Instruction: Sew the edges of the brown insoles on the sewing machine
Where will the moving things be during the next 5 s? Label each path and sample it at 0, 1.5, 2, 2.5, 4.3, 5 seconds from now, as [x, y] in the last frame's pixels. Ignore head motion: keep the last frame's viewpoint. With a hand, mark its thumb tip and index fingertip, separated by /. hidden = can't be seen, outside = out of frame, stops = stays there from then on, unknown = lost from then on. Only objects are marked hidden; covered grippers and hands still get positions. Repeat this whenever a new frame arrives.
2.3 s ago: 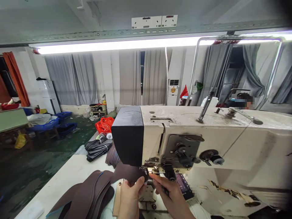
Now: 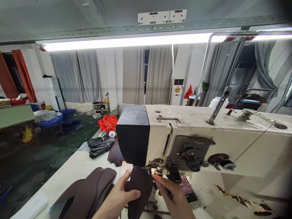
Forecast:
brown insole: [139, 190] [134, 165] [81, 191] hidden hidden hidden
brown insole: hidden hidden hidden [146, 205] [141, 194] [144, 188]
thread snips: [168, 193] hidden hidden [170, 207] [169, 192] [169, 193]
left hand: [144, 193]/[141, 177] [146, 162]/[146, 162] [76, 203]/[78, 189] [150, 189]/[149, 179] unknown

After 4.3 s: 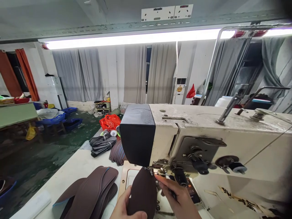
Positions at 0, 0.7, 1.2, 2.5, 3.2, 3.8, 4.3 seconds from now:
brown insole: [143, 195] [146, 188] [148, 186] [133, 192] [148, 196] [142, 187] [146, 177]

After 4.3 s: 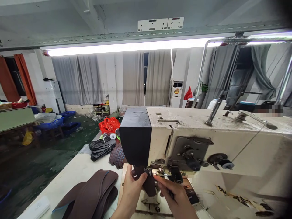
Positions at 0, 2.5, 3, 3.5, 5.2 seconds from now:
loose pile of brown and blue insoles: [90, 195] [87, 218] [86, 218] [93, 215] [98, 215]
left hand: [147, 171]/[138, 160] [89, 195]/[93, 186] [93, 199]/[98, 191] [92, 199]/[95, 197] outside/[112, 196]
right hand: [159, 186]/[153, 177] [106, 197]/[117, 189] [110, 212]/[119, 197] [114, 211]/[126, 194] unknown

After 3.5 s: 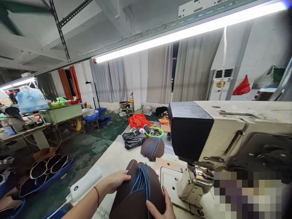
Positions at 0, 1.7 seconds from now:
left hand: [134, 179]/[134, 179] outside/[150, 182]

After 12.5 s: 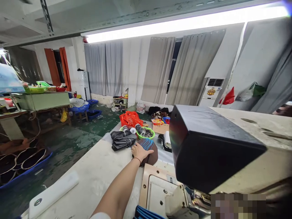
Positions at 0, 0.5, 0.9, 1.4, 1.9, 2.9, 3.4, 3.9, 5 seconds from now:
neat stack of brown and blue insoles: [147, 151] [146, 144] [132, 176] [111, 182] [113, 183] [117, 177] [111, 212] outside outside
left hand: [145, 147]/[138, 144] [149, 149]/[145, 143] [116, 192]/[126, 157] [117, 209]/[122, 165] [97, 210]/[102, 165] [109, 193]/[119, 164] outside/[137, 188] outside outside

